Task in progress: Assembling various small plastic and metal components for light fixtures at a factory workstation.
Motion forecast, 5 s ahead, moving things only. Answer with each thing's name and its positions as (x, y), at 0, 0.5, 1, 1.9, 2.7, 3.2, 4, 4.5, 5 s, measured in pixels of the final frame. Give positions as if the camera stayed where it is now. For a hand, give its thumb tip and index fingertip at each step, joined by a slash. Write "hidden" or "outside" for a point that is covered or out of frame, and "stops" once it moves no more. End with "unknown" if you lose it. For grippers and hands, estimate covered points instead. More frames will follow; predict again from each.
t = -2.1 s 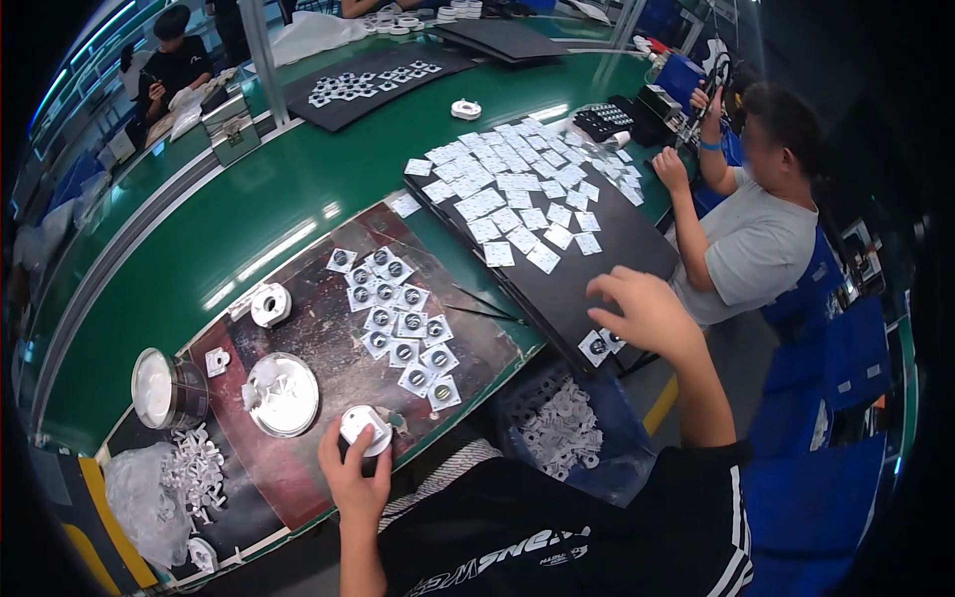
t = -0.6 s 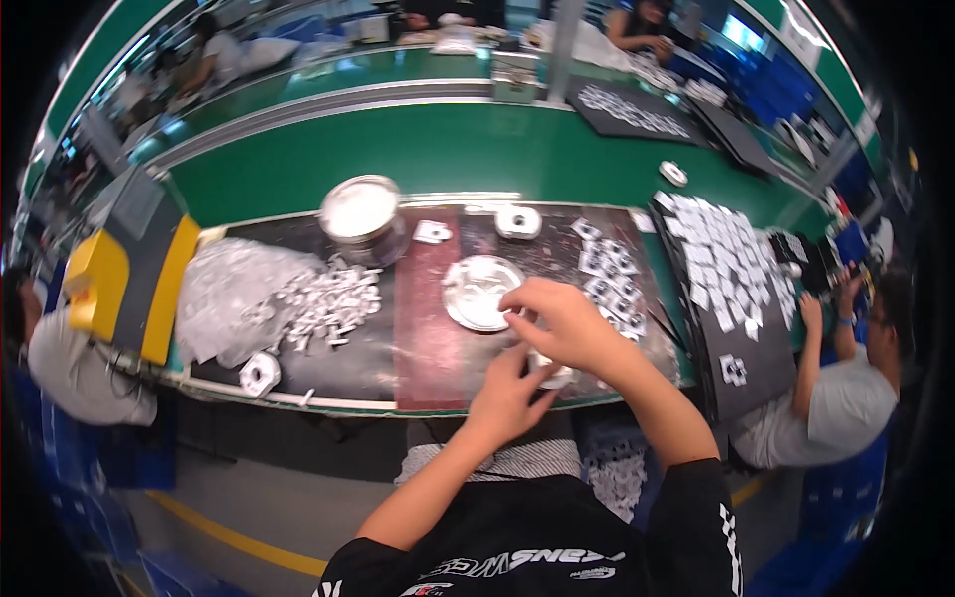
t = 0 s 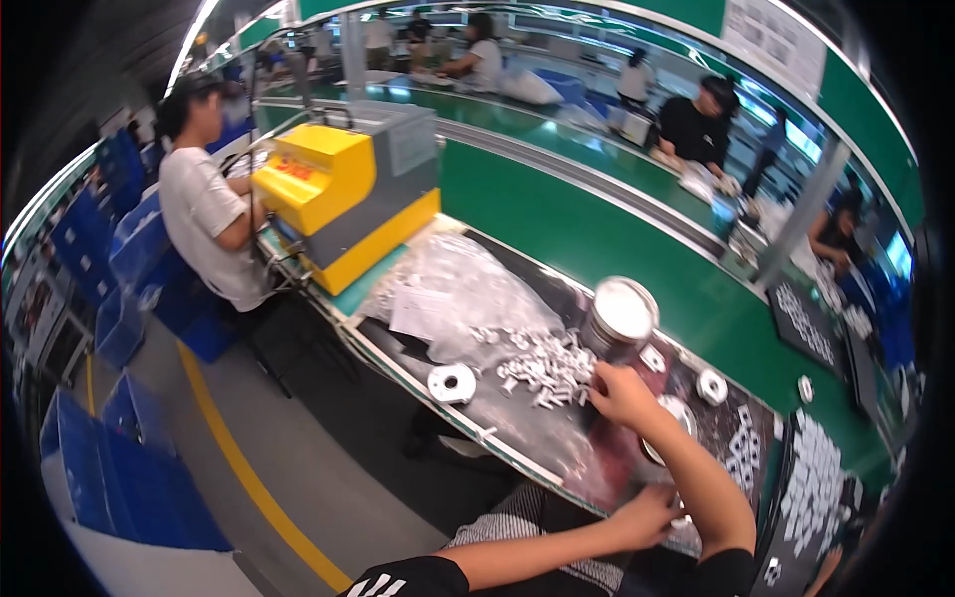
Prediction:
round white plastic housing: (679, 510) (682, 497) (682, 499) (684, 503) (686, 507) (687, 509) (684, 511) (682, 513) (546, 248)
white plastic pin: (588, 388) (619, 395) (701, 407) (697, 405) (708, 480) (700, 479) (690, 491) (691, 495) (547, 230)
left hand: (666, 531)/(689, 506) (663, 525)/(686, 501) (659, 524)/(683, 503) (660, 528)/(684, 507) (663, 533)/(682, 508) (663, 536)/(682, 509) (662, 539)/(681, 512) (647, 545)/(673, 519) (546, 267)/(543, 246)
right hand: (591, 392)/(598, 385) (626, 404)/(624, 391) (702, 412)/(707, 410) (693, 415)/(695, 395) (697, 486)/(701, 474) (690, 484)/(694, 473) (686, 500)/(686, 489) (690, 502)/(694, 489) (661, 515)/(659, 507)

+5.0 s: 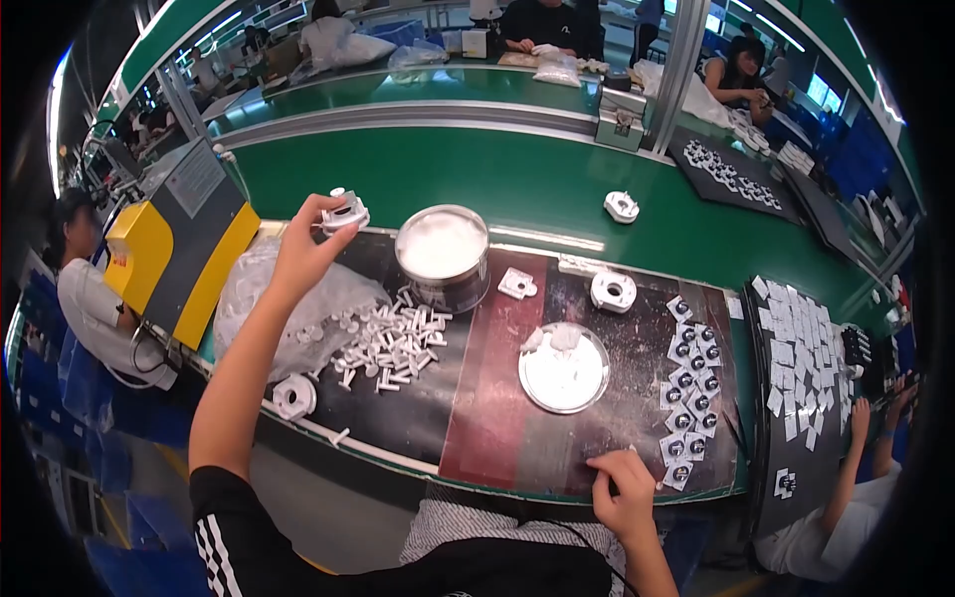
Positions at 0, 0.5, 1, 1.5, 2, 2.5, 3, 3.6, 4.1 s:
round white plastic housing: (343, 213) (389, 195) (338, 202) stops
round white plastic housing: (621, 206) (621, 206) (586, 196) (528, 202) (580, 423) (581, 462) (583, 459) stops
white square board with black lens: hidden hidden hidden hidden hidden (799, 483) (782, 478) (680, 447) (636, 454)
white plastic pin: (339, 194) (383, 182) (341, 184) (341, 184) (341, 184) hidden hidden hidden hidden
left hand: (353, 234)/(345, 212) (395, 207)/(384, 190) (367, 295)/(359, 251) (376, 549)/(361, 529) (568, 460)/(563, 410) (571, 465)/(576, 433) (571, 483)/(583, 433) (578, 482)/(589, 430) (583, 481)/(592, 427)
right hand: (604, 471)/(594, 464) (603, 473)/(596, 463) (587, 219)/(602, 186) (530, 219)/(529, 182) (580, 409)/(579, 356) (697, 486)/(716, 465) (776, 488)/(783, 468) (667, 457)/(677, 430) (633, 465)/(622, 430)

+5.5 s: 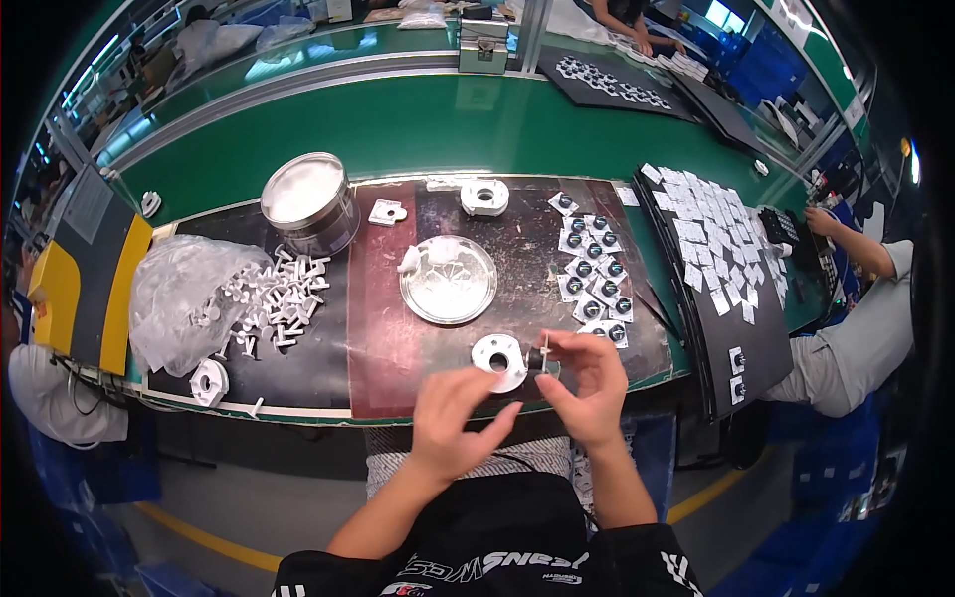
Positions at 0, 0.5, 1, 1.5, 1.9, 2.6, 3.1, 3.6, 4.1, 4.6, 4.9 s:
white square board with black lens: (543, 358) (494, 359) (494, 360) (494, 360) (500, 359) hidden hidden hidden (499, 362) stops
white plastic pin: hidden hidden hidden hidden hidden (298, 297) (392, 358) (433, 296) (471, 240) (472, 237) (507, 285)
left hand: (512, 407)/(495, 367) (504, 390)/(481, 326) (506, 391)/(485, 330) (508, 391)/(490, 332) (512, 395)/(513, 357) stops
right hand: (530, 383)/(554, 345) (510, 383)/(499, 361) (513, 381)/(499, 362) (519, 385)/(500, 353) (379, 306)/(365, 294) (324, 309)/(326, 301) (402, 361)/(404, 351) (436, 321)/(428, 314) (478, 245)/(476, 238) (487, 248)/(484, 235) (507, 296)/(502, 269)

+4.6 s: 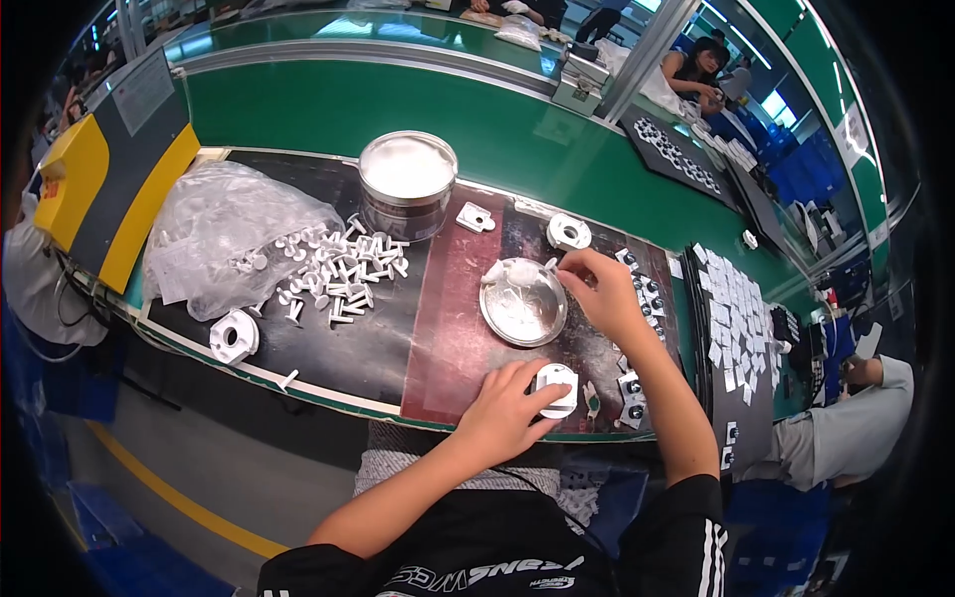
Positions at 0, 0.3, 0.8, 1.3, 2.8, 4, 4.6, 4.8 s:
round white plastic housing: (555, 391) (557, 389) (565, 391) (565, 391) (471, 246) (479, 147) stops
round white plastic housing: (569, 233) (569, 233) (569, 233) (569, 233) (569, 233) (569, 233) (567, 331) (552, 396)
white plastic pin: (551, 266) (578, 321) (571, 351) (570, 352) hidden hidden hidden hidden
left hand: (551, 422)/(564, 389) (550, 422)/(564, 390) (554, 427)/(563, 392) (555, 427)/(563, 391) (419, 310)/(401, 250) (506, 195)/(544, 165) (577, 334)/(582, 306) (559, 389)/(562, 366)
right hand: (562, 281)/(563, 268) (578, 331)/(576, 305) (569, 359)/(576, 341) (566, 361)/(572, 345) (568, 402)/(564, 393) (548, 418)/(547, 408) (622, 433)/(642, 413) (605, 438)/(631, 408)

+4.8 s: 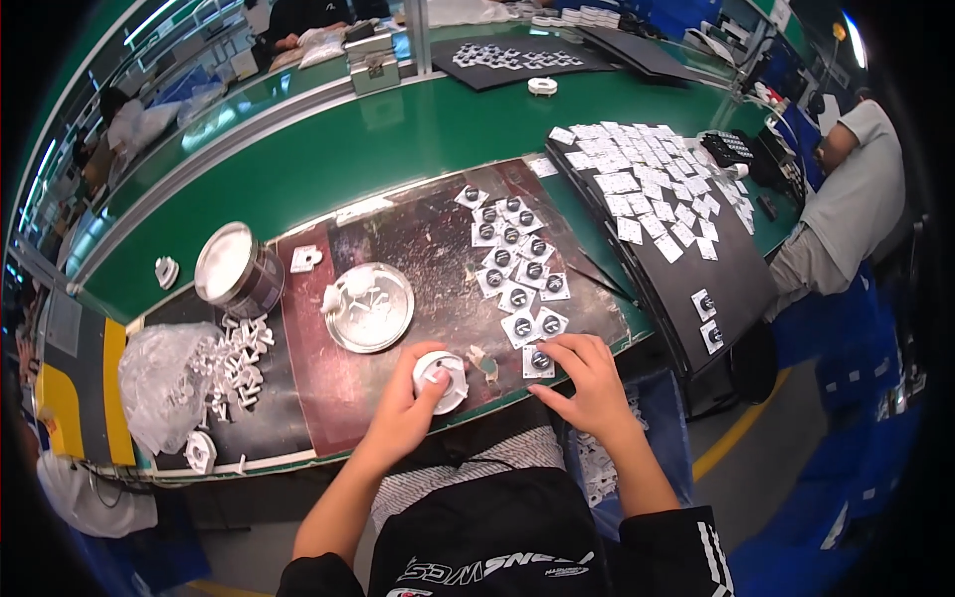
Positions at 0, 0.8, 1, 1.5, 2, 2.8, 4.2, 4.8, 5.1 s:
round white plastic housing: (440, 381) (446, 376) (445, 376) (444, 373) (454, 376) stops
white square board with black lens: (539, 361) (522, 364) (496, 377) (479, 388) (551, 368) (462, 378) (467, 375) (459, 375) (458, 374)
left hand: (443, 371)/(442, 345) (452, 394)/(440, 369) (480, 415)/(463, 381) (471, 409)/(457, 393) (475, 406)/(439, 341) (468, 407)/(452, 354) (468, 403)/(459, 366) (469, 400)/(453, 357) (470, 402)/(447, 349)
right hand: (539, 389)/(547, 346) (538, 372)/(529, 332) (511, 379)/(494, 345) (497, 394)/(496, 371) (559, 364)/(540, 336) (472, 363)/(468, 352) (478, 359)/(476, 350) (471, 390)/(464, 359) (471, 397)/(466, 374)

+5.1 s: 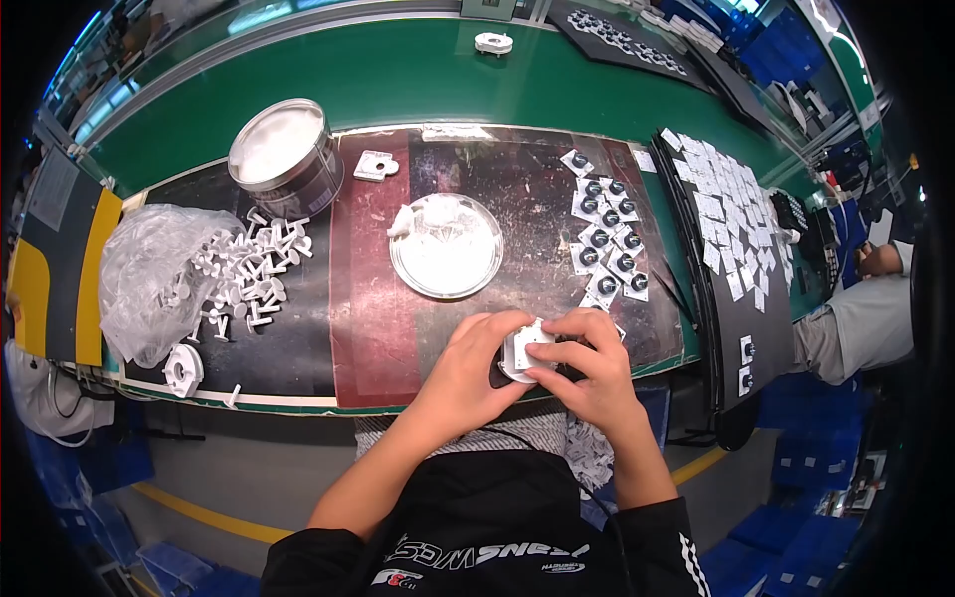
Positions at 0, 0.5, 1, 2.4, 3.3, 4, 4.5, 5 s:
white plastic pin: hidden hidden hidden (456, 217) (477, 208) (545, 281) (543, 293) (551, 295)
left hand: (528, 379)/(528, 317) (527, 378)/(529, 323) (541, 379)/(547, 339) (543, 377)/(551, 339) (543, 379)/(553, 341) (534, 379)/(544, 344) stops
right hand: (532, 374)/(538, 349) (565, 374)/(558, 342) (562, 366)/(552, 347) (459, 225)/(459, 209) (496, 216)/(495, 205) (546, 289)/(538, 263) (542, 304)/(545, 283) (549, 305)/(555, 286)

